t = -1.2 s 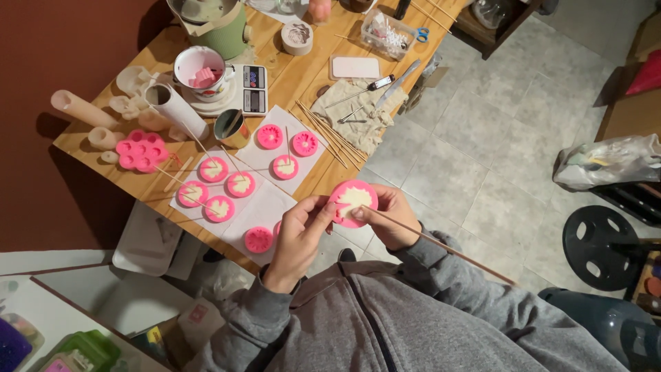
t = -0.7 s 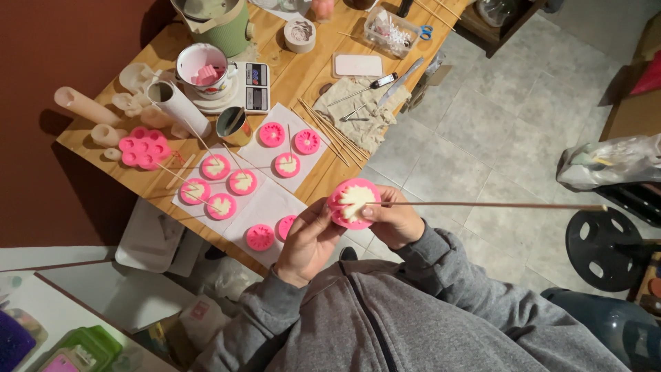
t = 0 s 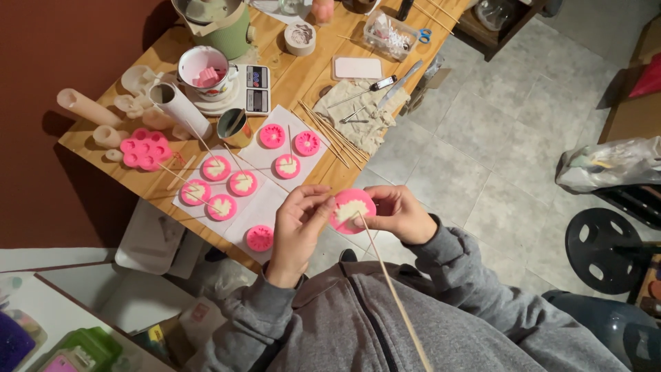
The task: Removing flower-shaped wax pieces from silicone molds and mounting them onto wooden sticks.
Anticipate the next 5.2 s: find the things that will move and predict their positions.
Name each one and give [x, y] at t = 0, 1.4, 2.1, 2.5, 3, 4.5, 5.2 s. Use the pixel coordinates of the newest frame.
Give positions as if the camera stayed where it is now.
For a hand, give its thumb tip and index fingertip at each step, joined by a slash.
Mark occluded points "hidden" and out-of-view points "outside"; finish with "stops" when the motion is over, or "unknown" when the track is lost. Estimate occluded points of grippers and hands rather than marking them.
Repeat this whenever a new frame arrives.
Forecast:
pink silicone mold with white wax flower and wooden stick: [352, 211] [342, 208] [344, 202] [337, 207] [337, 195] [348, 193] [343, 185]
left hand: [335, 200]/[327, 187] [316, 186]/[321, 189] [333, 189]/[316, 177] [316, 182]/[319, 187] [311, 177]/[316, 183] [331, 182]/[320, 177] [328, 180]/[314, 175]
right hand: [353, 226]/[354, 208] [346, 220]/[344, 205] [345, 216]/[346, 197] [341, 222]/[341, 204] [354, 181]/[345, 185] [358, 176]/[352, 170] [338, 209]/[361, 170]

